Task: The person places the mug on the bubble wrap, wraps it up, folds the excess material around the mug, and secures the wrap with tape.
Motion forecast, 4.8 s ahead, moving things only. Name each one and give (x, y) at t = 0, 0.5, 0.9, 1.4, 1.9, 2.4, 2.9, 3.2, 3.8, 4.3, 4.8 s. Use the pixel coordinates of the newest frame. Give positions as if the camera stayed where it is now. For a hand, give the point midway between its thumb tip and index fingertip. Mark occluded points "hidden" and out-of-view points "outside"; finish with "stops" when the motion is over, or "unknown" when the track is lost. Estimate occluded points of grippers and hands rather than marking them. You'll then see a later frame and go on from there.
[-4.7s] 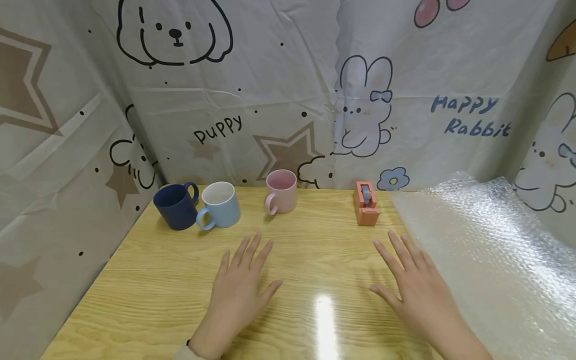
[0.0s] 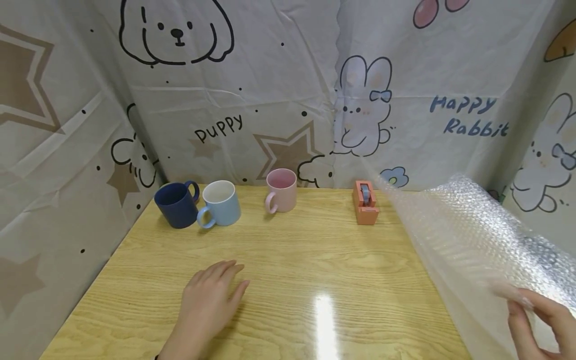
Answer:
bubble wrap sheet: hidden (444, 249) (404, 264) (323, 287) (319, 289) (324, 286) (330, 289) (326, 288) stops

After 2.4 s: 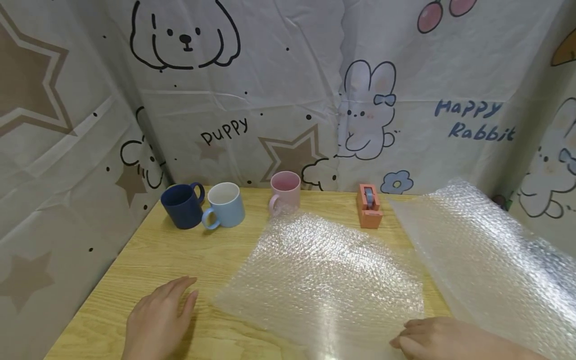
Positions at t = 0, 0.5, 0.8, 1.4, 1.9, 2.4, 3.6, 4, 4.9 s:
light blue mug: (226, 205) (226, 205) (226, 205) (226, 205) (226, 205) (226, 205) (230, 204) (231, 201) (253, 204)
left hand: (196, 283) (199, 283) (200, 282) (208, 272) (219, 236) (227, 200) (229, 190) (230, 188) (250, 195)
right hand: (386, 357) outside (404, 340) (396, 341) (386, 337) (385, 339) (387, 326) stops

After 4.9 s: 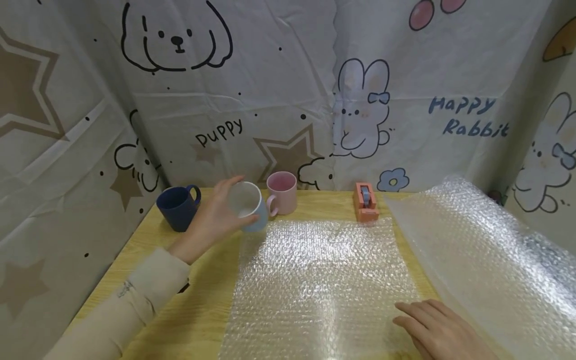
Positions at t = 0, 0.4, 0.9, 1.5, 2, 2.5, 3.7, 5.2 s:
light blue mug: (248, 206) (278, 230) (311, 251) (328, 262) (328, 264) stops
left hand: (246, 196) (276, 219) (310, 240) (328, 251) (328, 254) (310, 254) (286, 271) (283, 278)
right hand: (388, 323) (385, 321) (386, 321) (387, 320) (384, 320) (379, 309) (378, 236) (372, 222)

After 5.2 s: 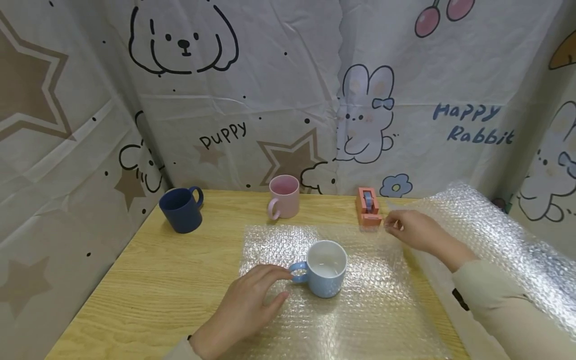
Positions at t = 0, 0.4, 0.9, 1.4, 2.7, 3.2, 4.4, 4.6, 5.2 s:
left hand: (285, 282) (282, 281) (282, 283) (281, 285) (264, 261) (244, 230) (255, 226) (260, 223) (288, 233)
right hand: (375, 227) (369, 225) (347, 229) (324, 256) (330, 275) stops

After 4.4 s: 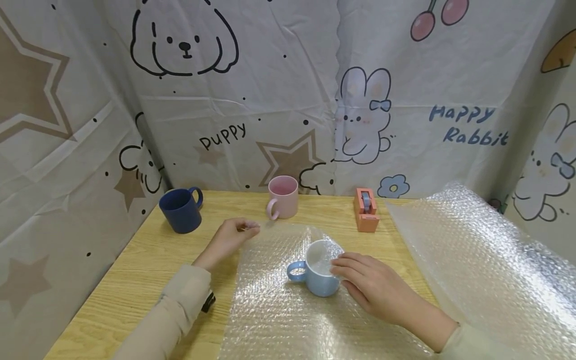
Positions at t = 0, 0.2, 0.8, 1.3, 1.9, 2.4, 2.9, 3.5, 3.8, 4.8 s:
bubble wrap sheet: (318, 306) (317, 306) (318, 307) (321, 307) (322, 308) (324, 308) (323, 308) (328, 309) stops
left hand: (254, 226) (259, 223) (287, 232) (311, 258) (313, 270) (316, 269) (316, 274) (316, 275) unknown

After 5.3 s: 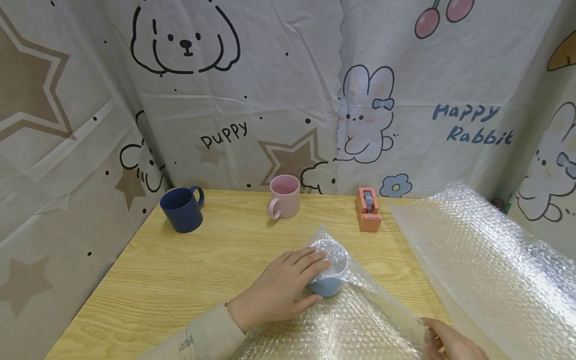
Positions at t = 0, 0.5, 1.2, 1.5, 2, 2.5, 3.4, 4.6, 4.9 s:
bubble wrap sheet: (331, 310) (332, 309) (332, 308) (331, 308) (332, 309) (330, 308) (322, 307) (314, 306) (315, 307)

